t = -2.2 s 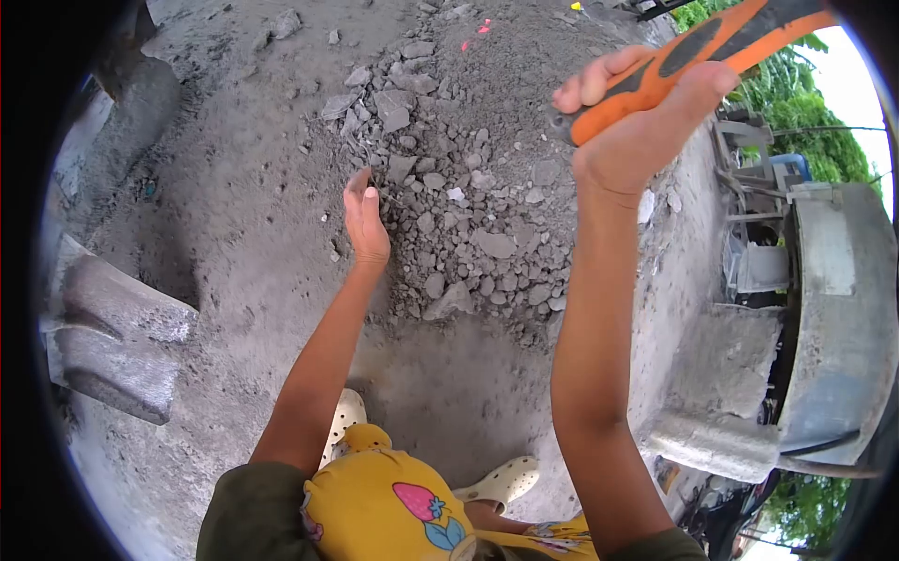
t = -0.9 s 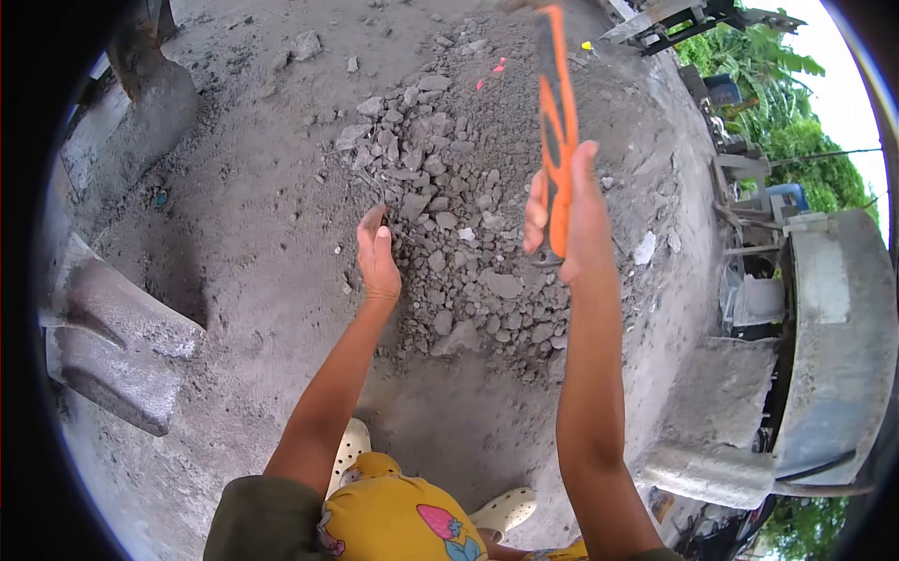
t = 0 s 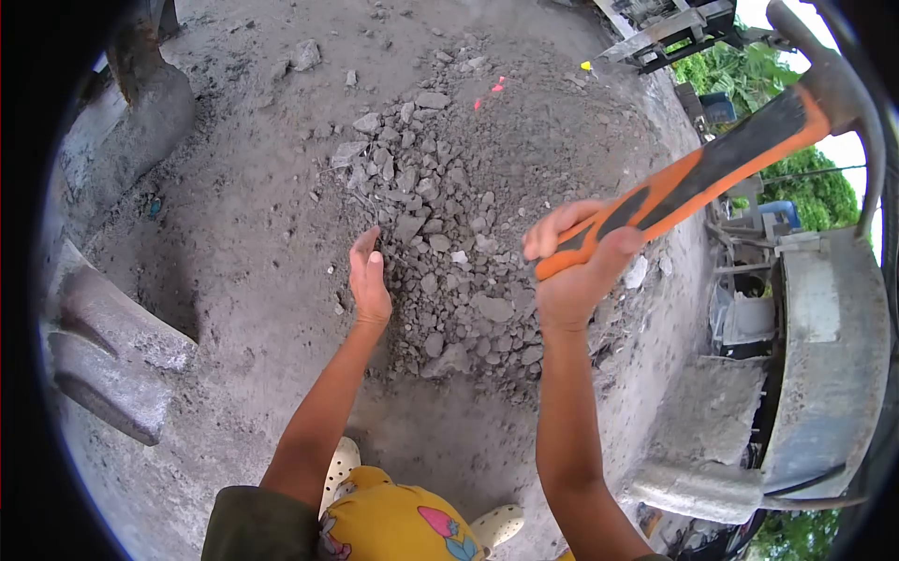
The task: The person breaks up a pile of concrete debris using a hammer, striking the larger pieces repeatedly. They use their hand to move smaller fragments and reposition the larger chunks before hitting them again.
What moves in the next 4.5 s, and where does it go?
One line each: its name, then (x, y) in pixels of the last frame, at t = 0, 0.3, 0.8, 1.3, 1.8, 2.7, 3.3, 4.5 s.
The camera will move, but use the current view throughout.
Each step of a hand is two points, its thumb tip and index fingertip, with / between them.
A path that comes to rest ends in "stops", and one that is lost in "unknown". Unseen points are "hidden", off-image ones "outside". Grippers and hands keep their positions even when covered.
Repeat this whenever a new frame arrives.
orange and black claw hammer: (716, 165) (425, 247) (484, 233) (598, 184) (402, 292) (420, 299) (431, 292) (354, 303)
right hand: (638, 232)/(561, 223) (458, 281)/(447, 326) (485, 291)/(473, 321) (587, 302)/(506, 316) (423, 344)/(418, 381) (428, 345)/(420, 374) (435, 321)/(421, 355) (397, 452)/(405, 426)

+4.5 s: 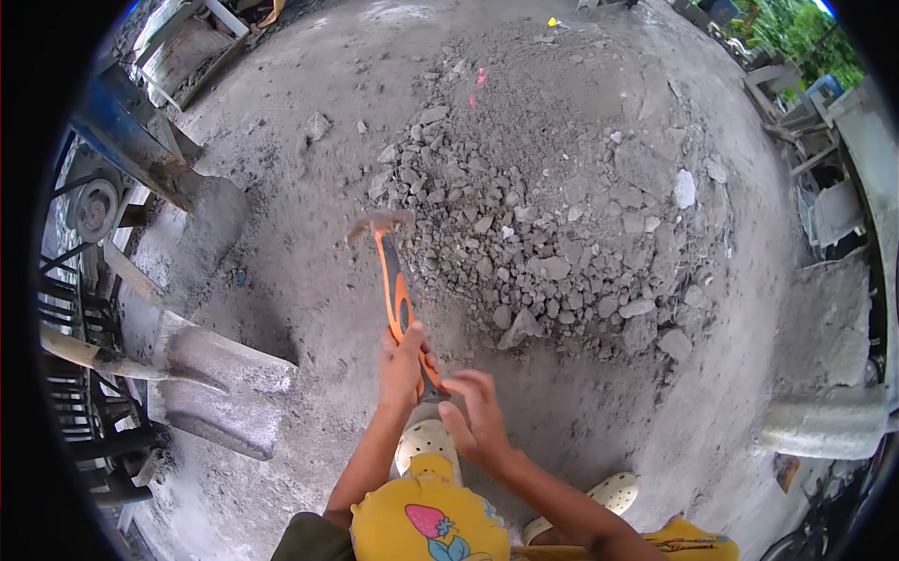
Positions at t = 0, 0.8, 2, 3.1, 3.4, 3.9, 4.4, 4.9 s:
orange and black claw hammer: (395, 288) (321, 159) (423, 230) (462, 217) (484, 259) (547, 341) (594, 312) (674, 307)
left hand: (417, 323)/(412, 332) (349, 204)/(336, 211) (432, 279)/(408, 281) (453, 246)/(426, 239) (487, 298)/(471, 309) (520, 395)/(523, 385) (469, 305)/(479, 314) (421, 309)/(433, 320)
right hand: (447, 406)/(451, 381) (485, 390)/(495, 371) (502, 380)/(511, 363) (499, 374)/(511, 355) (507, 371)/(506, 364) (534, 363)/(535, 359) (579, 341)/(585, 339) (612, 341)/(615, 333)

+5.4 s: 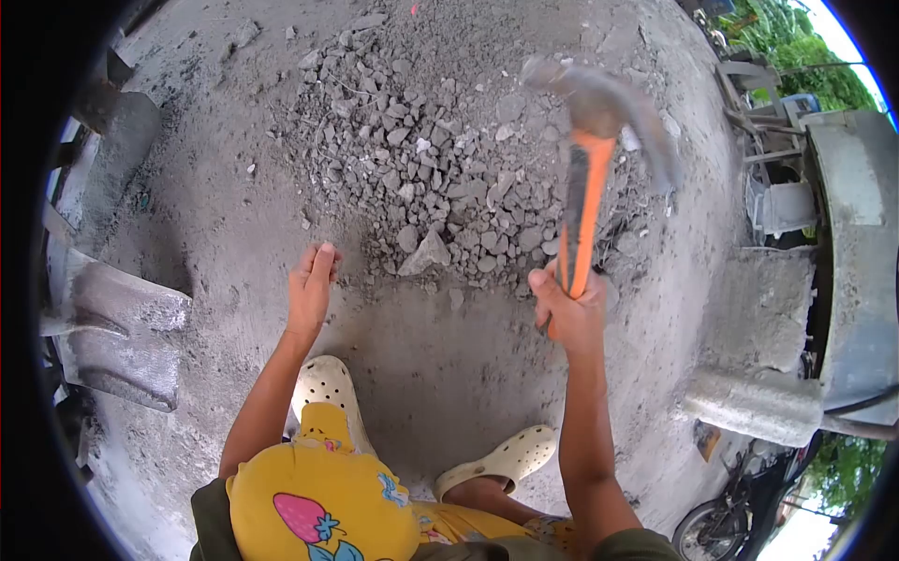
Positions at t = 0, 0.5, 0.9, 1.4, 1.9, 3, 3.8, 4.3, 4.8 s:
orange and black claw hammer: (583, 203) (507, 227) (470, 316) (521, 313) (576, 356) (496, 262) (699, 337) (529, 278) (526, 310)
left hand: (328, 247)/(338, 264) (305, 239)/(319, 249) (315, 222)/(330, 234) (315, 228)/(328, 241) (289, 238)/(304, 248) (278, 248)/(289, 258) (418, 248)/(412, 216) (342, 287)/(326, 263) (353, 273)/(340, 254)
right hand: (534, 274)/(545, 285) (489, 281)/(499, 286) (483, 347)/(495, 345) (503, 326)/(511, 329) (495, 344)/(503, 344) (476, 331)/(487, 334) (586, 317)/(590, 323) (516, 330)/(523, 330) (524, 348)/(531, 350)

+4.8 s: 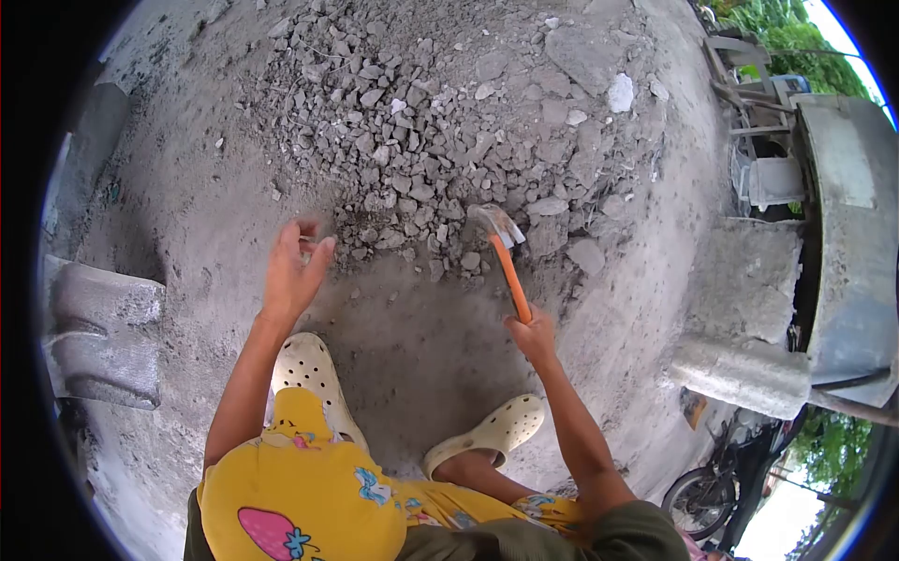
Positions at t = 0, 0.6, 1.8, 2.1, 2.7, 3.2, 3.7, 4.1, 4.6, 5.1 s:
orange and black claw hammer: (510, 275) (510, 329) (492, 319) (616, 278) (627, 233) (649, 321) (768, 272) (588, 285) (744, 375) (651, 299)
left hand: (326, 242)/(312, 224) (327, 245)/(316, 234) (310, 224)/(305, 221) (293, 243)/(287, 241) (330, 257)/(324, 252) (377, 213)/(370, 209) (356, 296)/(339, 274) (449, 261)/(438, 240) (394, 246)/(390, 245) (379, 254)/(378, 257)
right hand: (509, 315)/(516, 317) (513, 353)/(522, 353) (501, 353)/(505, 349) (539, 308)/(544, 309) (590, 298)/(588, 292) (600, 318)/(602, 321) (723, 266)/(718, 267) (569, 314)/(572, 314) (686, 347)/(687, 353) (608, 335)/(608, 341)

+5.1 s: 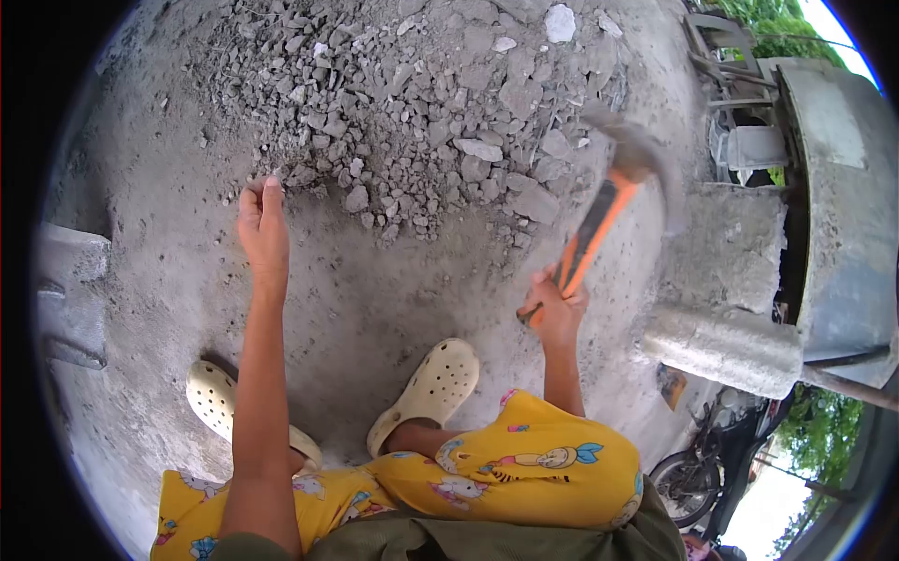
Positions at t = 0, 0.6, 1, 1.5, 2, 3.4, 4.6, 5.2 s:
orange and black claw hammer: (593, 227) (565, 230) (611, 239) (740, 281) (568, 224) (578, 246) (513, 283) (587, 290)
left hand: (271, 179)/(275, 186) (264, 176)/(270, 184) (287, 178)/(293, 186) (289, 179)/(296, 189) (279, 186)/(288, 196) (261, 181)/(273, 185) (273, 175)/(283, 176) (284, 179)/(294, 178)
right hand: (538, 272)/(541, 281) (530, 267)/(531, 271) (546, 247)/(550, 251) (662, 251)/(664, 253) (531, 274)/(532, 275) (537, 288)/(538, 290) (497, 330)/(499, 330) (539, 303)/(542, 308)

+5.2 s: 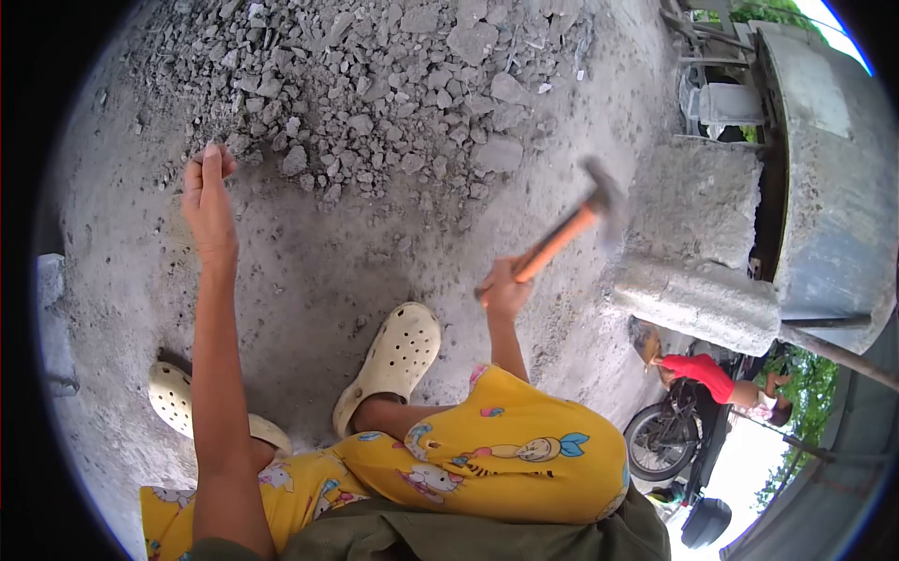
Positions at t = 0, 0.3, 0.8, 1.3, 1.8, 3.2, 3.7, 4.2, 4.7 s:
orange and black claw hammer: (552, 243) (622, 230) (588, 218) (744, 262) (619, 202) (575, 168) (509, 165) (732, 243) hidden
left hand: (211, 151)/(223, 148) (188, 154)/(202, 150) (201, 157)/(214, 156) (216, 148)/(228, 147) (176, 157)/(187, 152) (179, 158)/(197, 152) (193, 156)/(211, 155) (182, 159)/(199, 157) outside/(723, 44)
right hand: (500, 259)/(504, 264) (583, 247)/(570, 259) (553, 224)/(553, 234) (701, 227)/(688, 240) (589, 215)/(584, 227) (537, 204)/(540, 206) (487, 208)/(491, 212) (667, 206)/(666, 213) (485, 221)/(485, 225)

